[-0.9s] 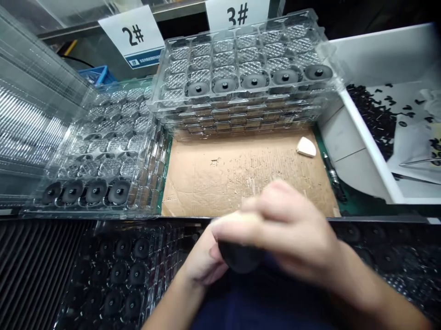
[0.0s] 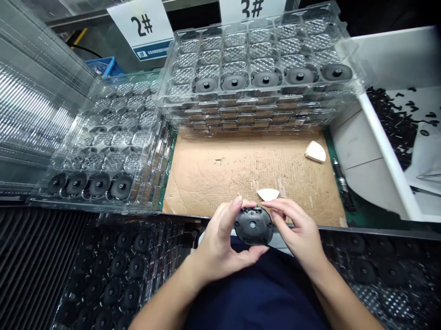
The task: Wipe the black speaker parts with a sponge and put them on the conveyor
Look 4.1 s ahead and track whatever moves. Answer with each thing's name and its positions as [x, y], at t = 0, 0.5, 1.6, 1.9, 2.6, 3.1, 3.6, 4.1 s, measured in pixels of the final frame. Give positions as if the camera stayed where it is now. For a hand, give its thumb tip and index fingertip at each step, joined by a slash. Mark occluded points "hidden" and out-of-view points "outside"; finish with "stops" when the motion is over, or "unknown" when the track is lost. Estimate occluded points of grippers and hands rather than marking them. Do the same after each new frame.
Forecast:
black round speaker part: [253, 225] [245, 240] [251, 238] [254, 230] [229, 208] [129, 161] stops
left hand: [261, 253]/[239, 197] [256, 271]/[229, 193] [262, 273]/[239, 194] [263, 262]/[239, 192] [216, 207]/[216, 218] [114, 161]/[117, 162] [179, 198]/[189, 183] [215, 187]/[220, 181]
right hand: [272, 211]/[261, 207] [259, 245]/[251, 231] [263, 251]/[266, 242] [279, 223]/[277, 220] [260, 227]/[251, 224] [282, 202]/[277, 200] [266, 200]/[269, 189] [267, 203]/[274, 191]

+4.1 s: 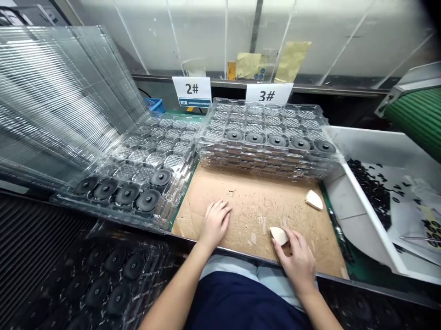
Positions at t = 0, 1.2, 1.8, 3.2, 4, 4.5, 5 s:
left hand: [228, 215]/[233, 210] [229, 215]/[232, 211] [229, 215]/[232, 210] [235, 211]/[235, 198] [239, 207]/[238, 193] [238, 210]/[238, 196] [238, 211]/[237, 197]

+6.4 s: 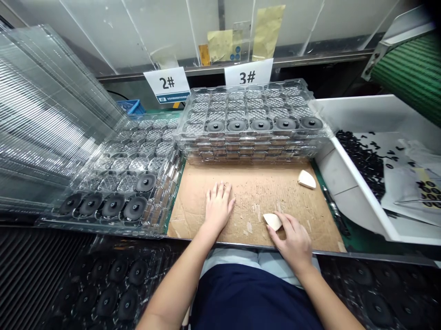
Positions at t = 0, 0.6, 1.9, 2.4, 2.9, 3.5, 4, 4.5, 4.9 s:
white wedge sponge: [273, 221] [273, 220] [283, 211] [283, 211] [283, 211] [283, 211] [279, 215] [266, 244] [257, 216]
black round speaker part: hidden hidden outside hidden hidden [242, 248] [253, 231] [259, 225] [256, 239]
left hand: [233, 199]/[230, 185] [234, 196]/[229, 183] [226, 196]/[222, 183] [226, 193]/[224, 182] [249, 243]/[249, 215] [238, 260]/[238, 227] [247, 239]/[246, 211] [267, 230]/[262, 213] [273, 246]/[267, 223]
right hand: [271, 225]/[275, 214] [271, 225]/[275, 213] outside unknown

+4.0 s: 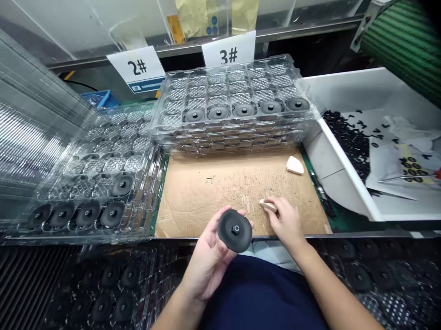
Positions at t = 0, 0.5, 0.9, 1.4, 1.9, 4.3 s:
white wedge sponge: [268, 205] [246, 246] [236, 217] [228, 256] [268, 212] [221, 237]
black round speaker part: [235, 230] [241, 224] [237, 240] [236, 245] [234, 249] [234, 233]
left hand: [227, 242]/[229, 209] [249, 230]/[245, 209] [254, 247]/[251, 219] unknown
right hand: [268, 204]/[264, 200] [249, 246]/[230, 236] [250, 242]/[231, 223] [243, 264]/[216, 266] [265, 212]/[255, 199] [262, 244]/[235, 241]

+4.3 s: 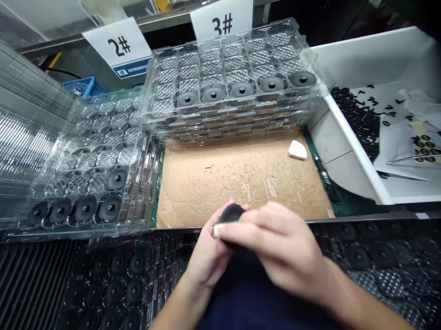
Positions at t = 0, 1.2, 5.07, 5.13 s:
white wedge sponge: [218, 231] [258, 223] hidden [238, 214]
black round speaker part: [233, 225] [230, 227] hidden [227, 242]
left hand: [228, 238]/[232, 205] [223, 248]/[222, 204] unknown
right hand: [263, 238]/[234, 235] [254, 218]/[246, 211] [247, 240]/[221, 245] [255, 213]/[234, 218]

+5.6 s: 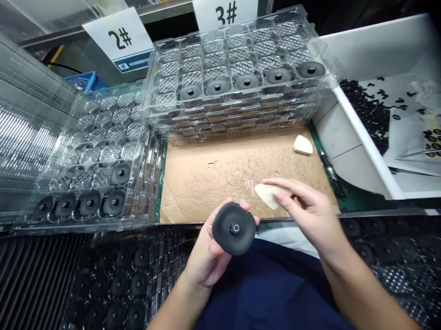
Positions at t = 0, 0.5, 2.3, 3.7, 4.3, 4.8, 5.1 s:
white wedge sponge: [269, 194] [226, 209] [261, 188] [266, 206] [238, 242] [262, 217] hidden
black round speaker part: [234, 228] hidden [239, 231] [234, 227] [232, 221] [245, 228] [245, 237]
right hand: [264, 198]/[253, 190] [260, 223]/[232, 217] [263, 191]/[252, 185] [267, 206]/[256, 201] [239, 240]/[222, 235] [272, 222]/[253, 217] [247, 230]/[223, 236]

